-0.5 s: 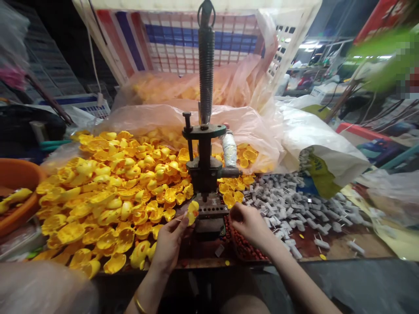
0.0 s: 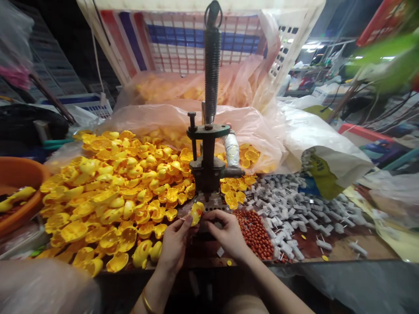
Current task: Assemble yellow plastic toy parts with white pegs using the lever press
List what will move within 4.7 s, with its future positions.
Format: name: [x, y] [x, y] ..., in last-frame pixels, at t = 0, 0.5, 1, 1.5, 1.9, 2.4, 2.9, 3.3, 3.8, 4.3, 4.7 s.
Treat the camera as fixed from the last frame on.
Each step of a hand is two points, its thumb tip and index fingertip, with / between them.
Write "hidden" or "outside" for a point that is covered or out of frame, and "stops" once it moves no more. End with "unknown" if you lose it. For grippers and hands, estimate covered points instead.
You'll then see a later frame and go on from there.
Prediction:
cloth-wrapped press lever with brown knob: [232, 149] [232, 149] [232, 149] [236, 139] [240, 128] [239, 128] [239, 128] [243, 126] [236, 130] [231, 150] [231, 150]
yellow toy shell with white peg: [196, 212] [196, 207] [208, 203] [203, 202] [206, 202] [207, 202] [207, 202] [208, 203] [199, 202] hidden hidden
left hand: [194, 216]/[196, 216] [200, 216]/[200, 210] [202, 207]/[209, 205] [203, 203]/[206, 202] [205, 203]/[206, 207] [206, 203]/[206, 207] [204, 206]/[207, 207] [203, 206]/[208, 206] [198, 205]/[199, 201] [167, 205]/[166, 187] [179, 208]/[179, 199]
right hand: [207, 222]/[202, 221] [208, 216]/[206, 216] [238, 118]/[230, 129] unknown

